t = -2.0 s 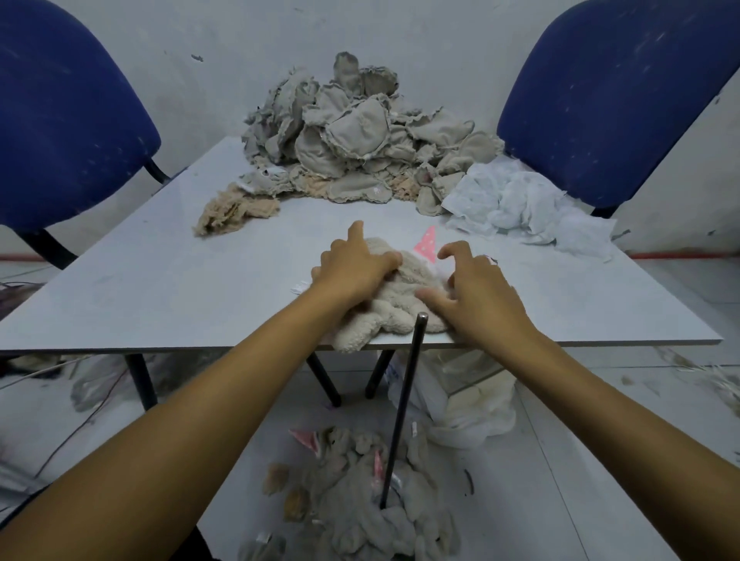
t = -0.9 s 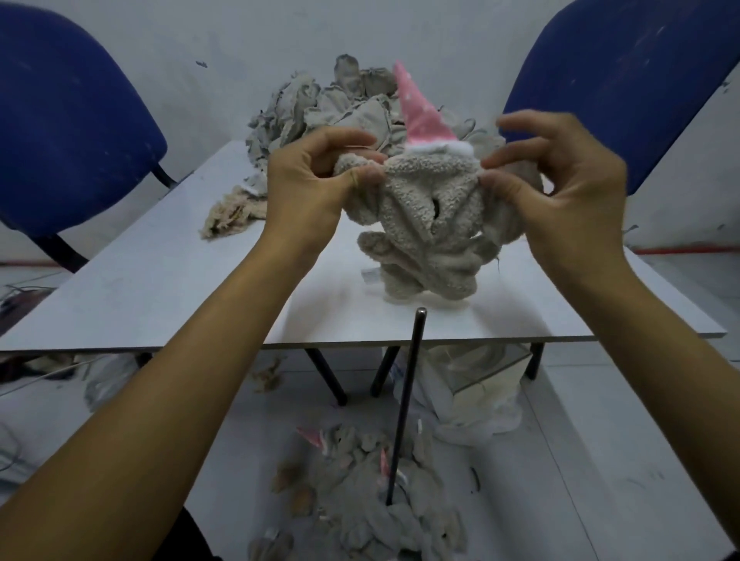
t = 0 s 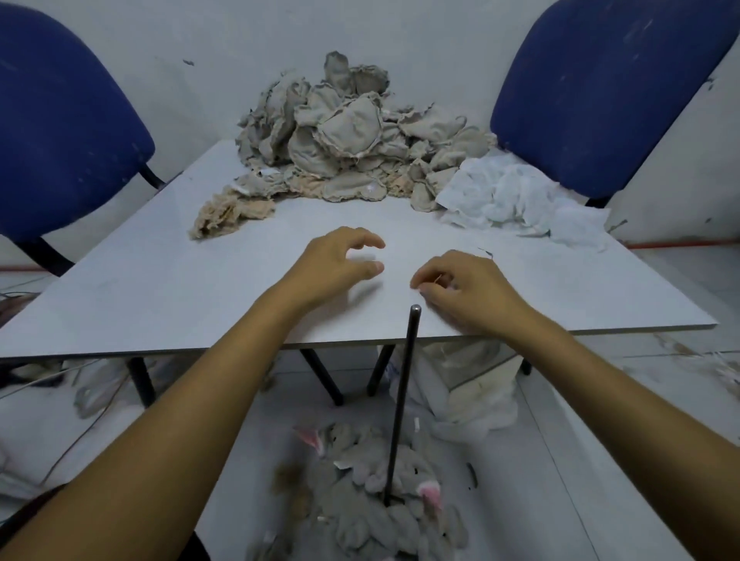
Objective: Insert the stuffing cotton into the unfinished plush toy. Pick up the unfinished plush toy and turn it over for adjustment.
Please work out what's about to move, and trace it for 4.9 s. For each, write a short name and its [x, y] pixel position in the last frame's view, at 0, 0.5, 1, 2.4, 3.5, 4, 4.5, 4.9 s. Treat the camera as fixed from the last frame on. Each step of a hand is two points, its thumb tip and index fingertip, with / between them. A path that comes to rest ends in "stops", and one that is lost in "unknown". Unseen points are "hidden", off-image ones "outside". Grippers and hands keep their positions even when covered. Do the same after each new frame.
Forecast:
grey plush toy skin with pink hat: [353, 186] [353, 186] [347, 183] [372, 203] [417, 210] [388, 206] stops
small tan plush piece: hidden hidden hidden hidden [424, 299] [396, 256] [388, 246] [415, 242]
left hand: [380, 263]/[386, 246] [380, 227]/[369, 203] [368, 203]/[351, 183] [380, 259]/[388, 245] [432, 269]/[421, 241] [382, 253]/[392, 242] [388, 241]/[399, 241] [414, 251]/[414, 247]
right hand: [422, 280]/[410, 283] [386, 231]/[376, 224] [373, 211]/[367, 188] [377, 256]/[387, 245] [433, 241]/[439, 232] [412, 239]/[407, 226] [395, 251]/[397, 244] [408, 255]/[401, 243]

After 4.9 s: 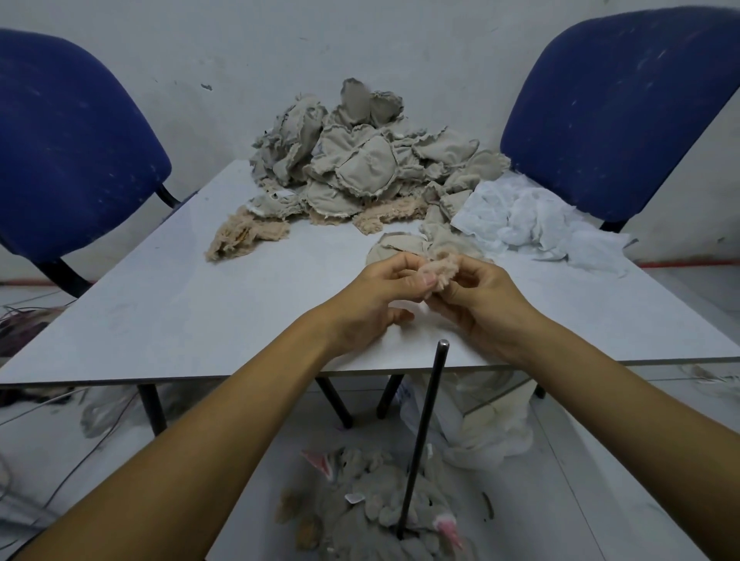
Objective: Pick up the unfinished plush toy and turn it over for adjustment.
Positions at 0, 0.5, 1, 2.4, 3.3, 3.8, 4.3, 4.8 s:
grey plush toy skin with pink hat: [423, 244] [423, 244] [423, 244] [423, 244] [423, 244] [426, 267] [464, 245] [490, 243]
small tan plush piece: [438, 273] [434, 287] [434, 298] [440, 352] [416, 299] [474, 406] [544, 535] [544, 535]
left hand: [436, 280]/[434, 275] [431, 283]/[412, 287] [427, 319]/[438, 278] [422, 365]/[428, 369] [409, 301]/[407, 280] [398, 307]/[408, 300] [419, 292]/[414, 249] [443, 286]/[436, 260]
right hand: [428, 284]/[421, 270] [437, 280]/[423, 295] [454, 304]/[427, 305] [450, 368]/[455, 361] [428, 325]/[432, 298] [451, 284]/[449, 283] [491, 254]/[480, 251] [505, 256]/[498, 248]

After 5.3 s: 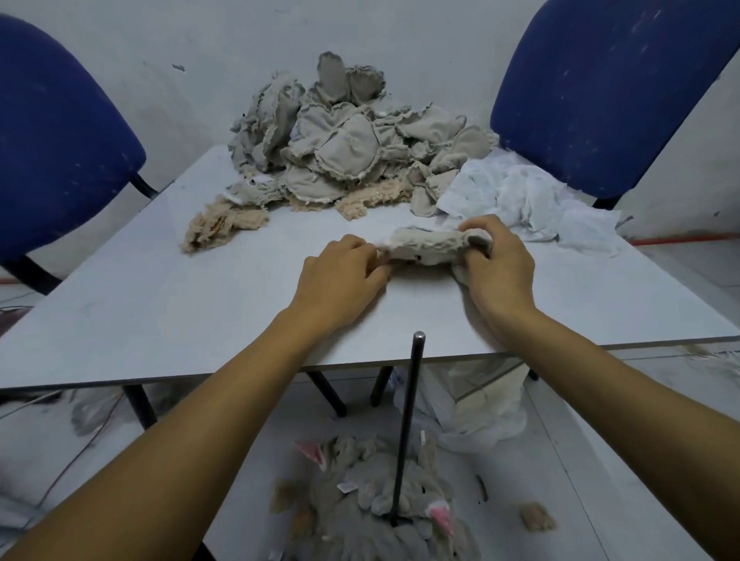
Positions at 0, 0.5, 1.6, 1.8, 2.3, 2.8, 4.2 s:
small tan plush piece: hidden [366, 283] [408, 271] [409, 269] [410, 277] [418, 283] [408, 284]
left hand: [388, 263]/[372, 272] [356, 284]/[364, 277] [398, 247]/[412, 270] [396, 282]/[398, 271] [406, 291]/[420, 267] [414, 278]/[421, 292] [394, 287]/[402, 281]
right hand: [475, 247]/[459, 224] [423, 267]/[450, 239] [415, 276]/[422, 286] [410, 278]/[410, 284] [417, 281]/[414, 284] [420, 269]/[420, 288] [405, 307]/[417, 283]

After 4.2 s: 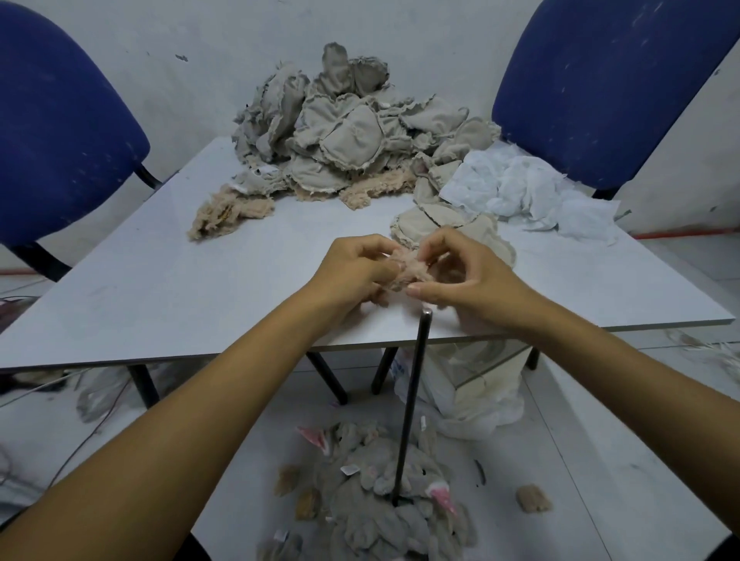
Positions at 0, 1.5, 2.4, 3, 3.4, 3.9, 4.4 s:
grey plush toy skin with pink hat: [451, 227] [419, 292] [417, 293] [416, 287] [423, 248] [421, 336] [429, 263]
small tan plush piece: [410, 271] [492, 477] stops
left hand: [398, 272]/[406, 266] [411, 291]/[407, 272] [401, 272]/[409, 282] [391, 293]/[386, 284] [426, 267]/[384, 271] [398, 365]/[389, 365] [401, 295]/[393, 291]
right hand: [409, 290]/[420, 268] [415, 297]/[402, 273] [411, 278]/[429, 289] [418, 319]/[436, 303] [430, 280]/[448, 273] [428, 380]/[436, 359] [448, 282]/[471, 292]

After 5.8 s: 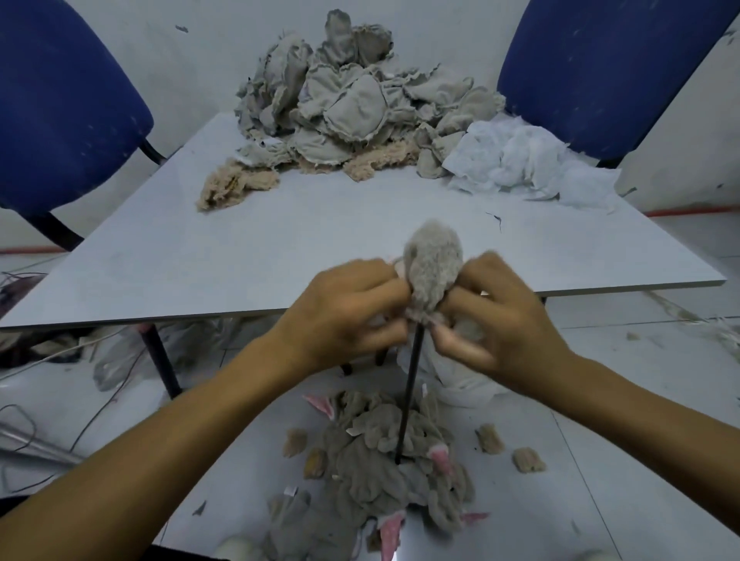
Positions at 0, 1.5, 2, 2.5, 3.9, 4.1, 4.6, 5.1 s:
grey plush toy skin with pink hat: [430, 268] [415, 249] [416, 247] [406, 252] [408, 237] [410, 235] [407, 238] [396, 248]
left hand: [399, 300]/[384, 304] [412, 235]/[404, 233] [427, 224]/[413, 237] [413, 249]/[398, 236] [411, 243]/[397, 237] [421, 233]/[399, 230] [407, 236]/[403, 235] [396, 240]/[394, 241]
right hand: [430, 304]/[446, 308] [428, 238]/[436, 244] [422, 233]/[433, 250] [420, 247]/[424, 258] [414, 246]/[428, 255] [420, 247]/[428, 250] [408, 265]/[418, 253] [403, 261]/[406, 258]

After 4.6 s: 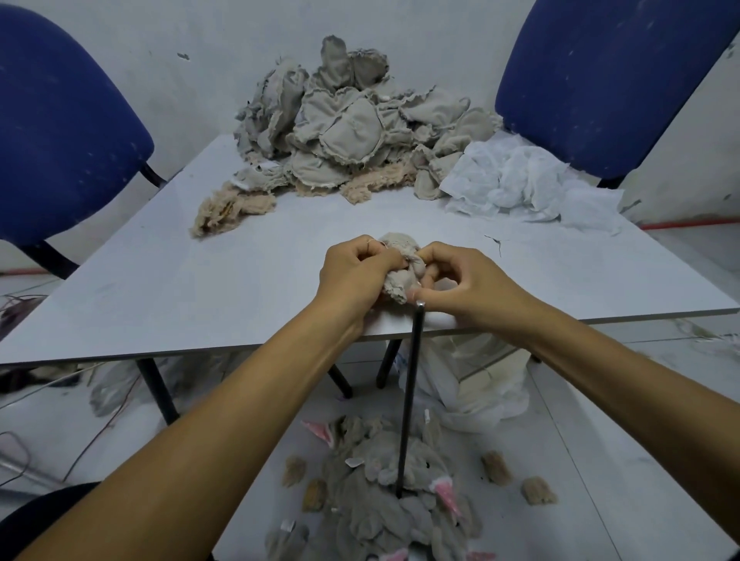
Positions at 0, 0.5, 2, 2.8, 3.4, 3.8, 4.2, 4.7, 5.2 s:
grey plush toy skin with pink hat: [401, 267] [389, 279] [411, 266] [410, 266] [411, 251] [392, 251] [392, 252] [400, 253] [381, 241]
left hand: [402, 264]/[397, 265] [390, 269]/[386, 273] [419, 293]/[406, 279] [410, 281]/[404, 280] [426, 283]/[420, 231] [390, 272]/[374, 250] [383, 273]/[380, 249] [402, 271]/[388, 259] [338, 228]/[327, 228]
right hand: [403, 296]/[413, 284] [395, 294]/[400, 290] [422, 267]/[423, 279] [417, 265]/[422, 279] [422, 260]/[436, 270] [425, 245]/[439, 235] [410, 267]/[408, 250] [425, 262]/[420, 266] [486, 218]/[487, 220]

